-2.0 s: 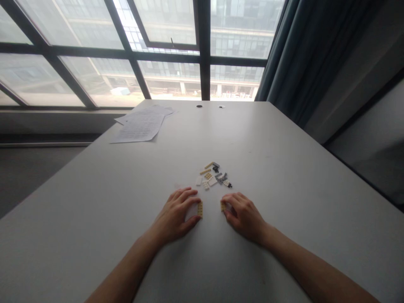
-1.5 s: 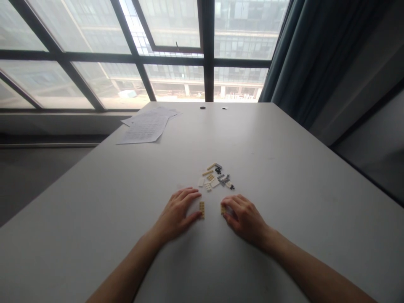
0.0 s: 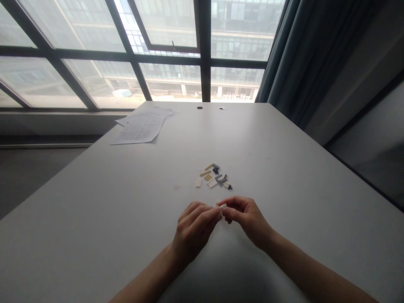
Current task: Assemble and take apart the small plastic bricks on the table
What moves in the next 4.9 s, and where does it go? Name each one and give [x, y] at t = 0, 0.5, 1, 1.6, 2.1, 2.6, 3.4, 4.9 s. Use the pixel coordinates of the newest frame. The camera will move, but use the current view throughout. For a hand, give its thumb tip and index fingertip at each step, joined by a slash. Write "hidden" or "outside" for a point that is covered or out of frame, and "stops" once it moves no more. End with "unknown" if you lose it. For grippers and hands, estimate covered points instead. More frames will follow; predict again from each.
narrow white brick: [222, 208] [219, 210] [225, 202] [231, 193] stops
short wide tan plate: [208, 178] [208, 178] [208, 178] [208, 178] [209, 176] [211, 179] [213, 226] [198, 235]
left hand: [217, 218]/[222, 214] [216, 213]/[216, 212] [218, 216]/[224, 213] [199, 185]/[200, 177] [203, 180]/[211, 175] [212, 184]/[212, 178] [210, 229]/[214, 226] [199, 242]/[200, 233]
right hand: [223, 211]/[220, 206] [222, 211]/[223, 212] [229, 201]/[231, 198] [236, 193]/[232, 188] [234, 195]/[232, 192] [233, 193]/[231, 189] [215, 224]/[214, 229] [211, 178]/[212, 179]

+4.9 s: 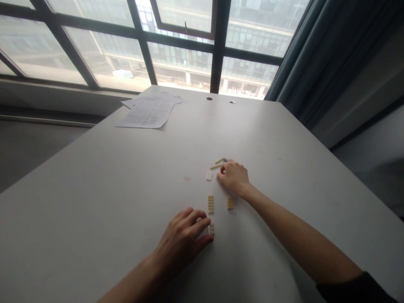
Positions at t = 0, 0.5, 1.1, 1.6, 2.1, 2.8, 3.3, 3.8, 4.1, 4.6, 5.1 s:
short narrow tan plate: [220, 174] [223, 174] [237, 215] [227, 231] [225, 228] [215, 229] stops
long narrow tan plate: [215, 167] [215, 167] [215, 167] [215, 167] [215, 167] [215, 167] [215, 167] [215, 167] [217, 166] [224, 165] [231, 208]
left hand: [210, 234]/[211, 226] [209, 234]/[212, 226] [209, 233]/[212, 226] [209, 233]/[211, 227] [209, 233]/[211, 226] [210, 232]/[213, 226] [209, 231]/[211, 221] [213, 181]/[216, 173] [215, 168]/[214, 166] [221, 167]/[220, 169] [228, 204]/[228, 201]
right hand: [222, 172]/[222, 174] [223, 175]/[223, 171] [236, 222]/[240, 213] [232, 229]/[224, 236] [228, 234]/[222, 225] [218, 234]/[215, 226] [223, 228]/[223, 226] [230, 220]/[229, 222] [232, 221]/[229, 221] [241, 206]/[240, 204] [234, 218]/[234, 212]

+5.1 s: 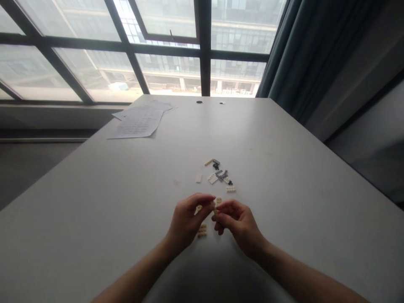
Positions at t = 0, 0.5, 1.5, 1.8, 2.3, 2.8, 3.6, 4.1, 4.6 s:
long narrow tan plate: [215, 208] [216, 206] [216, 205] [220, 201] [223, 214] [220, 214] [204, 205] stops
left hand: [211, 204]/[212, 201] [209, 204]/[210, 202] [205, 206]/[209, 197] [193, 196]/[198, 191] [218, 226]/[222, 221] [221, 228]/[220, 205] [206, 213]/[205, 198] stops
right hand: [218, 217]/[218, 212] [224, 208]/[223, 204] [221, 210]/[224, 208] [224, 205]/[224, 204] [224, 204]/[227, 200] [220, 214]/[222, 202] [228, 204]/[228, 196] stops

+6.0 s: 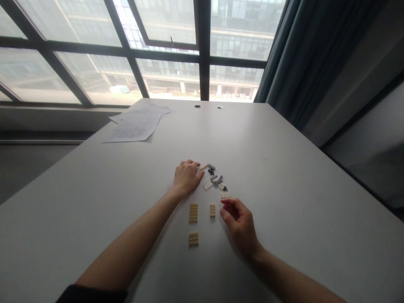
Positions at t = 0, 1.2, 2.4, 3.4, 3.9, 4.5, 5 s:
long narrow tan plate: [203, 167] [217, 217] [211, 217] [208, 216] [198, 213] stops
left hand: [203, 170]/[201, 167] [212, 224]/[213, 225] [215, 231]/[211, 231] [188, 218]/[188, 198] [194, 225]/[194, 204] [194, 223]/[194, 205] [195, 225]/[195, 199]
right hand: [222, 210]/[222, 204] [225, 212]/[221, 207] [212, 235]/[213, 207] [212, 223]/[209, 204] [202, 224]/[200, 206] [199, 222]/[199, 204] [211, 214]/[210, 196]

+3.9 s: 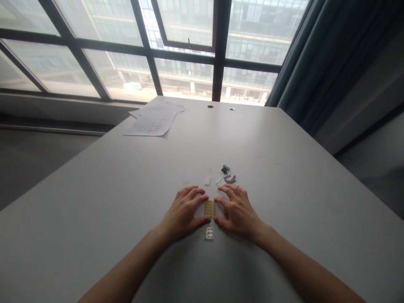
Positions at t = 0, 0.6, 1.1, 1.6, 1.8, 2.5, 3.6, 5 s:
narrow grey brick: [226, 167] [226, 167] [226, 167] [226, 167] [226, 167] [226, 167] [226, 167] [221, 211]
left hand: [209, 220]/[209, 199] [209, 218]/[209, 201] [210, 219]/[210, 195] [208, 214]/[208, 194] [208, 213]/[208, 194] [208, 215]/[209, 195] [207, 214]/[209, 196] [211, 213]/[218, 210]
right hand: [216, 219]/[215, 202] [214, 217]/[214, 201] [226, 211]/[225, 194] [236, 205]/[234, 195] [238, 199]/[236, 190] [227, 218]/[225, 202] [240, 172]/[231, 161] [224, 214]/[224, 218]

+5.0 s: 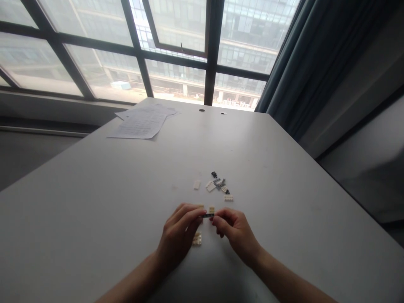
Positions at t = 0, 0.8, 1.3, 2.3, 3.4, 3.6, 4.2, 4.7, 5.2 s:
narrow grey brick: [209, 215] [205, 224] [207, 225] [220, 211] [216, 212] stops
left hand: [199, 219]/[206, 215] [199, 224]/[199, 231] [215, 242]/[209, 241] [216, 249]/[216, 219] [214, 243]/[216, 218] [206, 230]/[207, 216] [189, 211]/[191, 203] [189, 212]/[192, 205] [192, 213]/[195, 207]
right hand: [212, 219]/[212, 223] [212, 221]/[210, 234] [211, 223]/[211, 229] [222, 214]/[220, 207] [218, 220]/[219, 217] [225, 212]/[224, 212] [231, 190]/[228, 185] [206, 187]/[210, 183] [220, 194]/[220, 188]

